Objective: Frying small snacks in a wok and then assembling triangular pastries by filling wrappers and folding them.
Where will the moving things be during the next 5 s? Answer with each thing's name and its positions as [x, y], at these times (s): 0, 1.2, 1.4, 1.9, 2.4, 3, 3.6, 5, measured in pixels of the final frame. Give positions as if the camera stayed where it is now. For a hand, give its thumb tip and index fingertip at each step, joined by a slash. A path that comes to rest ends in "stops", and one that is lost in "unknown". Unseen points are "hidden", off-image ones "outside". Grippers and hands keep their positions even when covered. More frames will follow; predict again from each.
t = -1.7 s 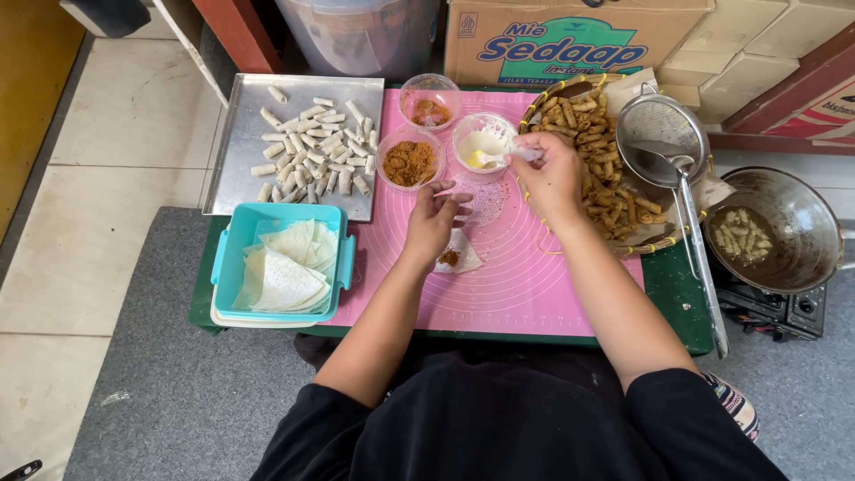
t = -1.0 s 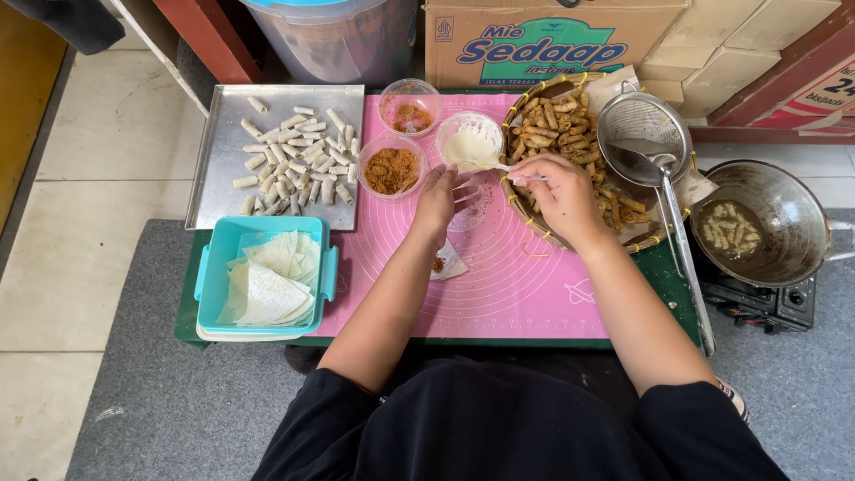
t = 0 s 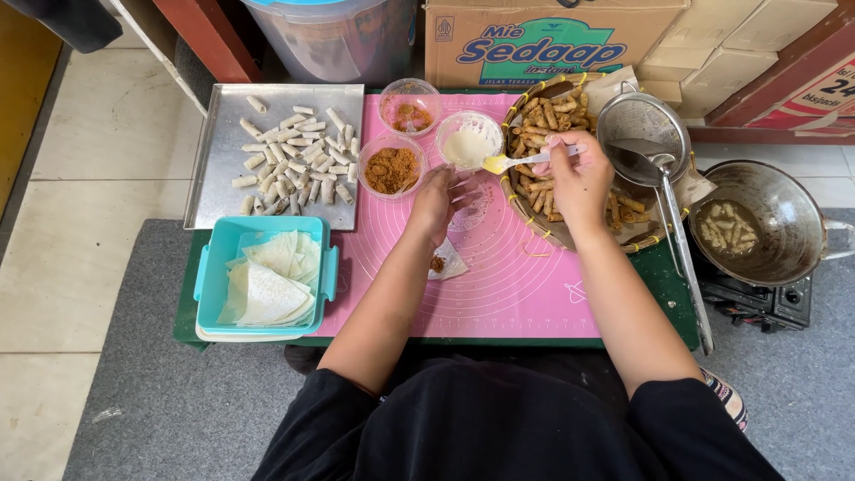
pastry brush with yellow head and clear handle: [526, 159] [480, 212] [475, 214] [470, 221] [467, 223] [475, 225] [470, 224] [493, 169]
left hand: [451, 166]/[455, 165] [410, 259]/[417, 246] [412, 259]/[419, 248] [413, 261]/[418, 249] [413, 262]/[418, 250] [413, 262]/[418, 250] [413, 263]/[418, 250] [399, 273]/[392, 272]
right hand: [557, 142]/[551, 142] [520, 196]/[519, 194] [505, 200]/[504, 197] [491, 210]/[485, 207] [487, 214]/[480, 211] [495, 217]/[488, 215] [495, 215]/[487, 213] [509, 192]/[533, 161]

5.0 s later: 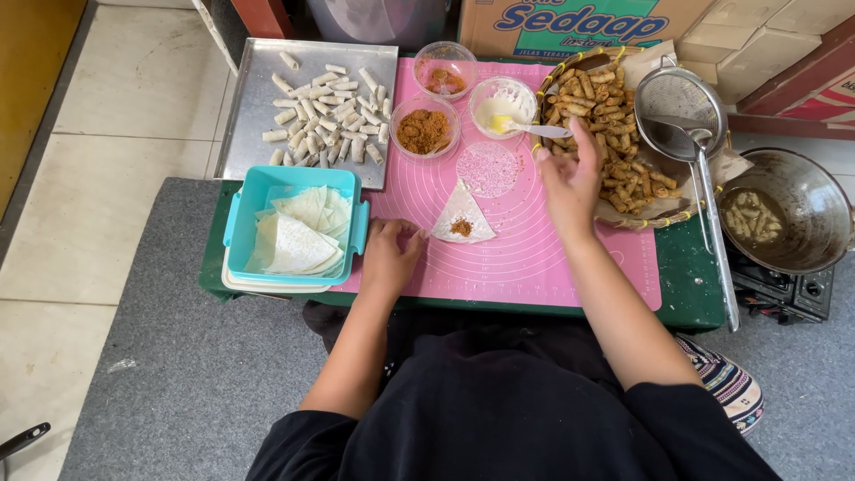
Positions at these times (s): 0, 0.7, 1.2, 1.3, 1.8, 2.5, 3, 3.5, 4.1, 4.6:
left hand: [425, 234]/[417, 233] [436, 230]/[426, 238] [439, 233]/[432, 232] [441, 234]/[434, 233] [449, 233]/[442, 231] [456, 237]/[451, 234] [448, 245]/[454, 232] [449, 251]/[451, 239] [453, 241]/[448, 237] [453, 248]/[449, 237]
right hand: [545, 152]/[571, 121] [483, 237]/[495, 238] [469, 236]/[476, 234] [468, 237]/[473, 233] [468, 241]/[469, 236] [472, 245]/[467, 232] [473, 247]/[467, 234] [472, 254]/[467, 236] [469, 254]/[467, 234] [471, 242]/[469, 239]

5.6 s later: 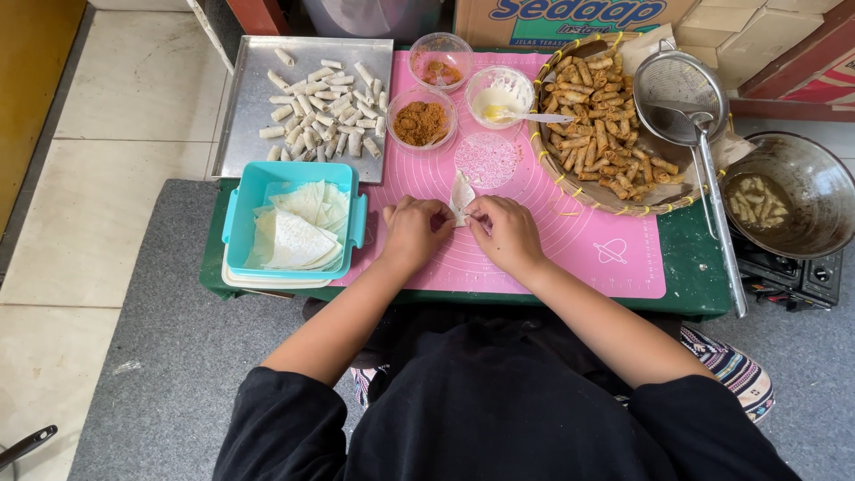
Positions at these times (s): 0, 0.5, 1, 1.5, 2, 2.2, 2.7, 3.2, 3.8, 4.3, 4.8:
left hand: [452, 227]/[449, 221] [450, 230]/[447, 224] [446, 232]/[447, 226] [450, 229]/[447, 223] [449, 221]/[443, 221] [448, 217]/[442, 218] [450, 216]/[441, 217] [449, 217]/[446, 212] [451, 222]/[448, 216] [445, 213]/[444, 207] [449, 207]/[442, 199]
right hand: [471, 223]/[471, 217] [472, 225]/[469, 223] [470, 229]/[469, 223] [467, 222]/[467, 219] [470, 221]/[469, 217] [471, 218]/[471, 213] [472, 216]/[472, 211] [472, 212]/[473, 205] [474, 220]/[473, 213] [475, 209]/[475, 205] [474, 204]/[477, 198]

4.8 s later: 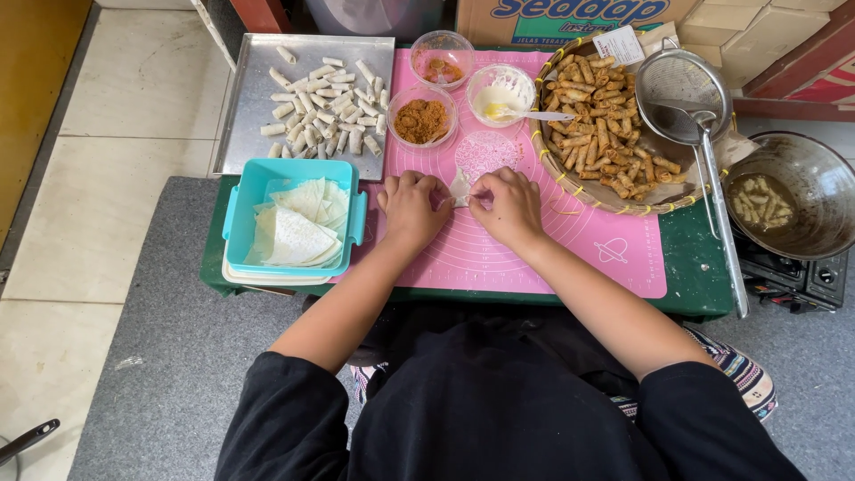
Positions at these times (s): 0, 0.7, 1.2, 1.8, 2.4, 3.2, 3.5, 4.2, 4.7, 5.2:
left hand: [449, 205]/[442, 197] [446, 213]/[451, 206] [448, 207]/[445, 200] [448, 203]/[444, 195] [450, 206]/[449, 201] [453, 202]/[451, 195] [453, 197]/[450, 192] [459, 191]/[453, 187] [459, 200]/[456, 190] [458, 189]/[453, 187]

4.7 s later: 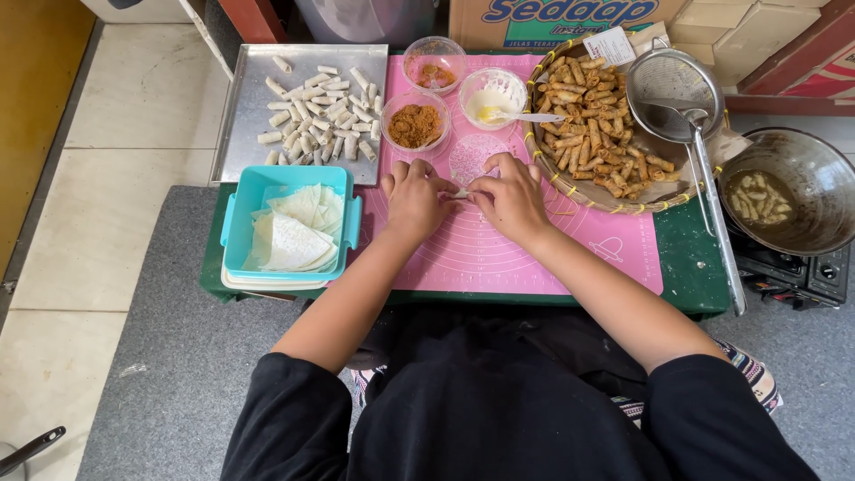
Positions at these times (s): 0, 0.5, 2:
white pastry wrapper with brown filling: [460, 195] [461, 193] [470, 210]
right hand: [475, 196]/[476, 193] [475, 191]/[473, 184] [486, 211]/[482, 201]

